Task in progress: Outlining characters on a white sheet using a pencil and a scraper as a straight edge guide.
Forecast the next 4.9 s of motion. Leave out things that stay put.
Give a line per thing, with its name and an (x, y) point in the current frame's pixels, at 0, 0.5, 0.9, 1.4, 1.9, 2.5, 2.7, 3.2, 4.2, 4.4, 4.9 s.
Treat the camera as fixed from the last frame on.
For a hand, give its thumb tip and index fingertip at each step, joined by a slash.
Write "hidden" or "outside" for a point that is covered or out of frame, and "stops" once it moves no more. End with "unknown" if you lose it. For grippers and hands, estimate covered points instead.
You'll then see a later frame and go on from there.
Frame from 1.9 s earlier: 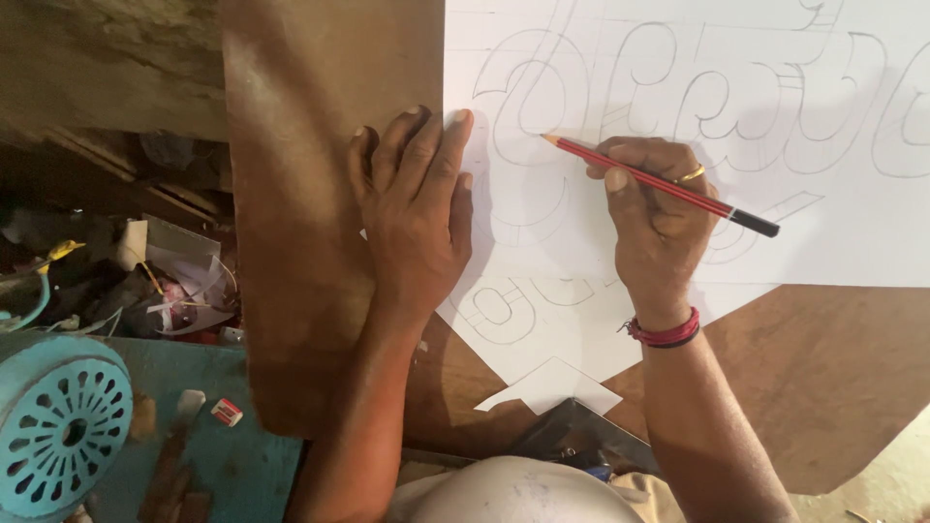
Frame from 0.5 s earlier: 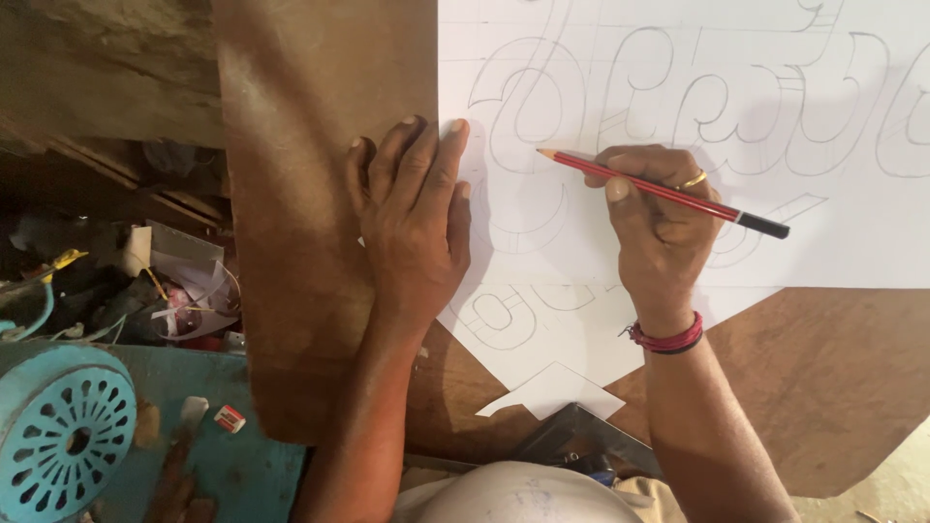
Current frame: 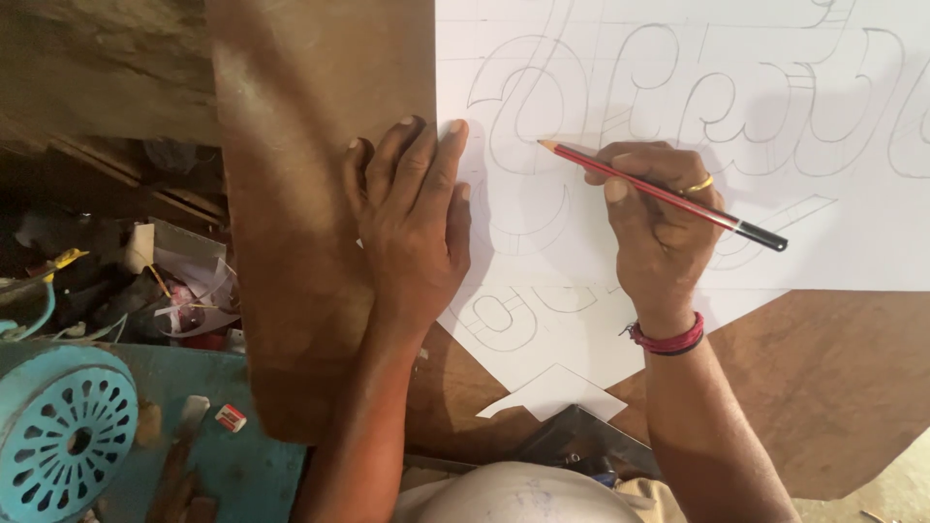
red pencil with black end: (663, 195) (651, 196) (643, 194) (643, 207) (642, 195) (649, 145) (649, 137) (626, 139) (633, 151) (643, 147) (621, 151)
left hand: (463, 185)/(456, 126) (462, 187)/(456, 131) (462, 187)/(457, 130) (463, 188)/(456, 131) (462, 189)/(456, 132) (466, 192)/(460, 135) (472, 195)/(459, 135) (475, 196)/(462, 138) (473, 200)/(460, 145) stops
right hand: (612, 174)/(621, 171) (608, 178)/(610, 176) (601, 179)/(604, 174) (596, 196)/(598, 190) (597, 178)/(602, 178) (609, 128)/(608, 128) (608, 121)/(611, 119) (586, 124)/(586, 123) (593, 134)/(595, 130) (600, 135)/(601, 127) (582, 138)/(580, 135)

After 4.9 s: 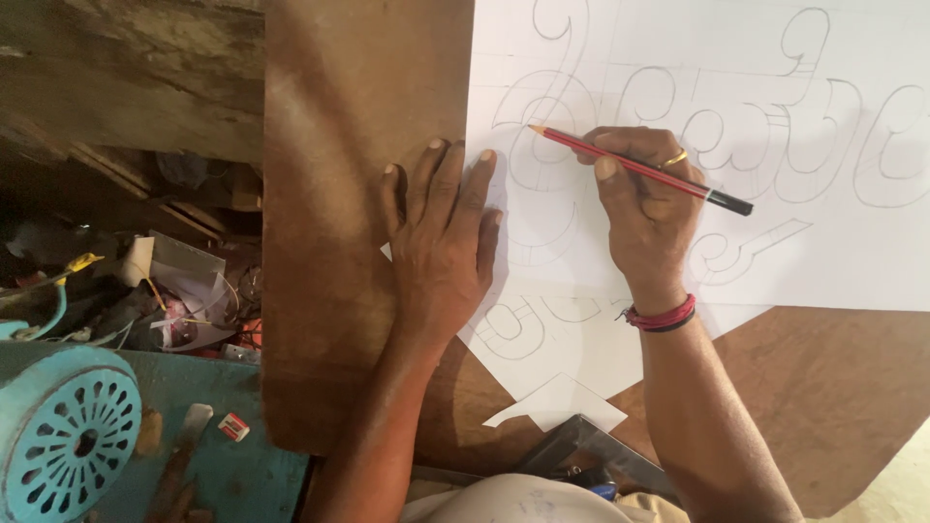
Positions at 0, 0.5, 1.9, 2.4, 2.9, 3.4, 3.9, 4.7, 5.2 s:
red pencil with black end: (641, 167) (635, 168) (657, 169) (690, 170) (676, 176) (669, 175) (681, 175) (686, 177) (702, 175)
right hand: (604, 154)/(602, 151) (599, 154)/(601, 151) (617, 156)/(620, 151) (657, 153)/(657, 150) (643, 157)/(642, 152) (635, 159)/(637, 153) (646, 157)/(648, 154) (650, 161)/(652, 156) (665, 159)/(667, 154)

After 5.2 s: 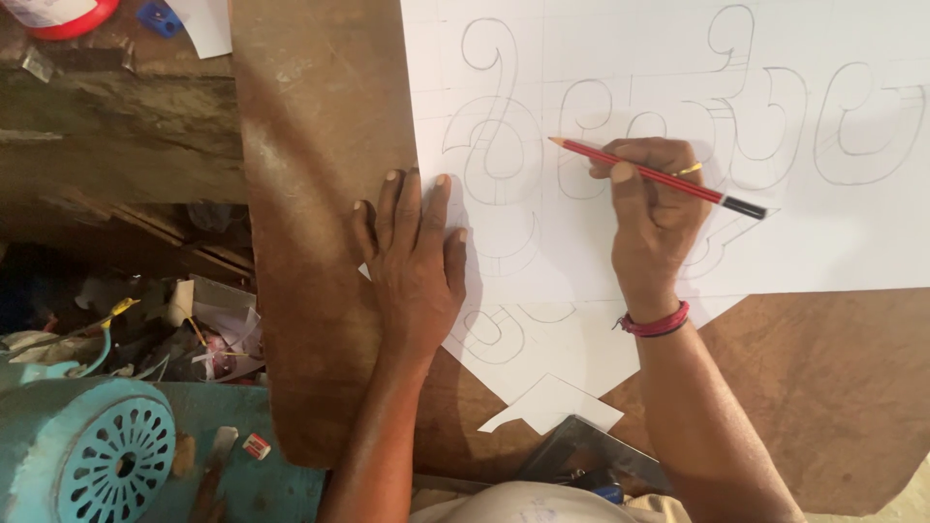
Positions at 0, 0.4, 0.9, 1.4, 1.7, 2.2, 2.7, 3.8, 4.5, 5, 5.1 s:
red pencil with black end: (657, 176) (636, 185) (641, 188) (648, 187) (628, 156) (624, 142) (621, 149) (598, 136) (602, 144) (604, 135) (602, 136)
right hand: (621, 164)/(622, 159) (600, 173)/(602, 169) (601, 171)/(605, 168) (613, 170)/(615, 173) (595, 144)/(599, 135) (588, 127)/(593, 128) (582, 138)/(588, 137) (563, 127)/(569, 127) (563, 136)/(566, 134) (569, 121)/(574, 120) (565, 122)/(573, 117)

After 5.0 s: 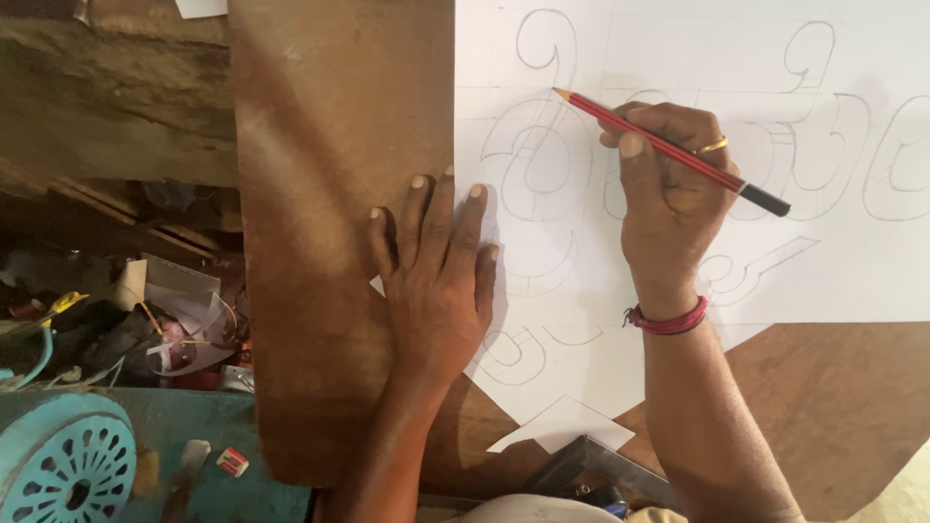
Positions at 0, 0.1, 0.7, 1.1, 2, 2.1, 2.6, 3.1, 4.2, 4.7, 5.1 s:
red pencil with black end: (670, 150) (667, 151) (679, 155) (675, 158) (681, 151) (683, 151) (699, 156) (682, 178) (730, 422) (682, 434) (686, 444)
long white sheet with outlined characters: (770, 163) (770, 163) (770, 163) (770, 163) (770, 163) (770, 163) (770, 163) (798, 192) (776, 150) (487, 203) (402, 230)
left hand: (496, 249)/(477, 194) (496, 248)/(477, 194) (497, 249)/(478, 197) (496, 250)/(478, 197) (497, 249)/(478, 196) (496, 248)/(477, 194) (492, 248)/(476, 194) (488, 239)/(475, 183) (378, 258)/(371, 200) (329, 297)/(301, 249) (311, 301)/(268, 245)
right hand: (631, 131)/(637, 130) (626, 131)/(634, 126) (638, 135)/(643, 134) (637, 136)/(642, 136) (644, 131)/(646, 129) (645, 130)/(647, 128) (668, 138)/(669, 135) (649, 165)/(650, 148) (684, 413)/(722, 386) (639, 433)/(665, 401) (651, 449)/(661, 418)

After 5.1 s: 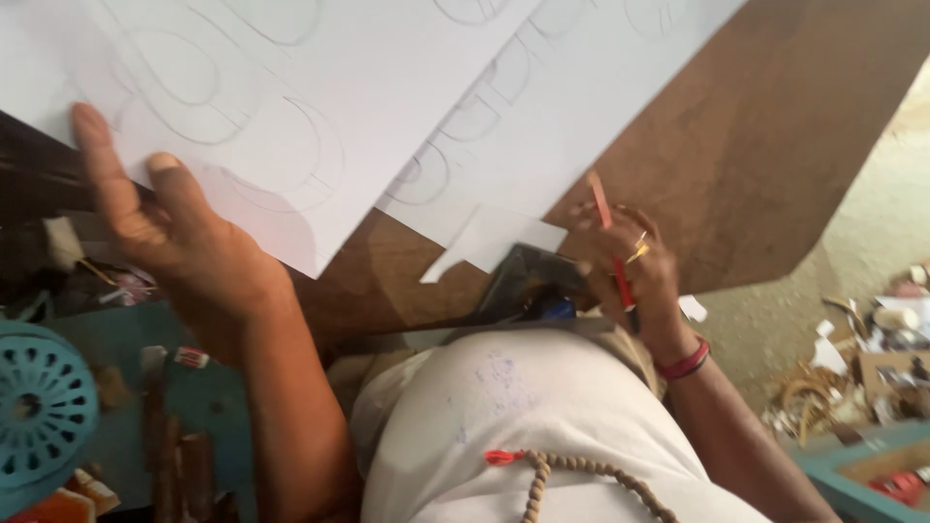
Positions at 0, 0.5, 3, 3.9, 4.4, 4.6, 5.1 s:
red pencil with black end: (613, 250) (612, 302) (652, 275) (621, 157) (622, 152) (617, 155) (614, 158)
long white sheet with outlined characters: (247, 80) (293, 70) hidden (484, 31) (441, 72) stops
small white paper scrap: (494, 237) (494, 237) (494, 237) (494, 237) (494, 237) (515, 235) (501, 224)
left hand: (168, 176)/(90, 120) (202, 188)/(149, 141) unknown
right hand: (584, 266)/(585, 231) (579, 319)/(587, 279) (592, 289)/(623, 239) (554, 187)/(605, 124) (555, 185)/(599, 122) (557, 183)/(595, 128) (571, 180)/(598, 130)

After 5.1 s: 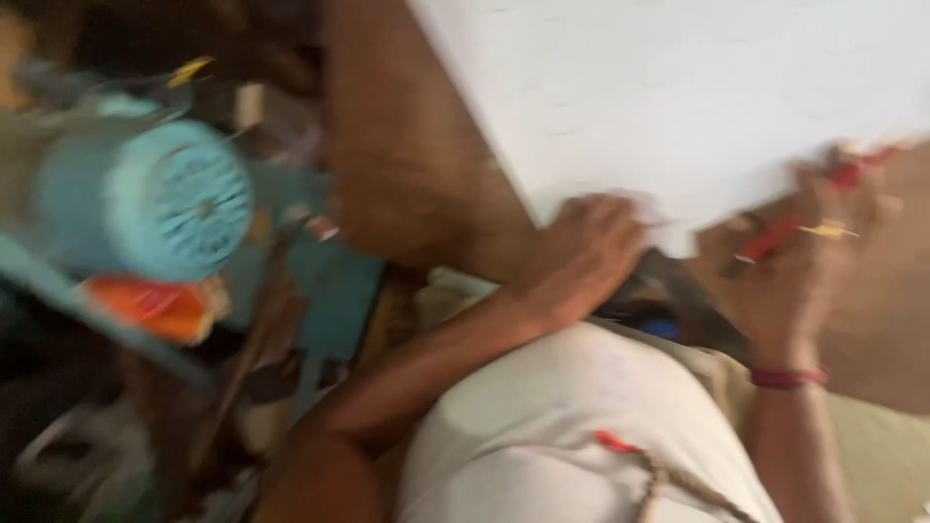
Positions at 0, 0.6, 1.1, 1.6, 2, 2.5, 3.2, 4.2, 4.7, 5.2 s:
red pencil with black end: (804, 214) (783, 222) (784, 237) (773, 247) (760, 251) (761, 254) (756, 249) outside outside outside
long white sheet with outlined characters: (668, 73) (668, 73) (668, 73) (668, 73) (668, 73) (668, 73) (668, 73) outside outside outside
small white paper scrap: (661, 232) (429, 191) (302, 242) (303, 274) (303, 274) (303, 274) (303, 274) hidden hidden hidden
left hand: (626, 257)/(640, 231) (402, 204)/(413, 178) (294, 227)/(277, 210) (481, 228)/(475, 213) (570, 246)/(550, 236) (592, 269)/(571, 253) (596, 302)/(583, 283) (577, 303)/(570, 282) (559, 293)/(549, 275) (566, 293)/(558, 273)
right hand: (743, 220)/(800, 181) (742, 224)/(789, 196) (730, 237)/(776, 196) (720, 247)/(766, 210) (716, 254)/(756, 215) (714, 256)/(757, 219) (711, 251)/(753, 216) (919, 40)/outside outside outside

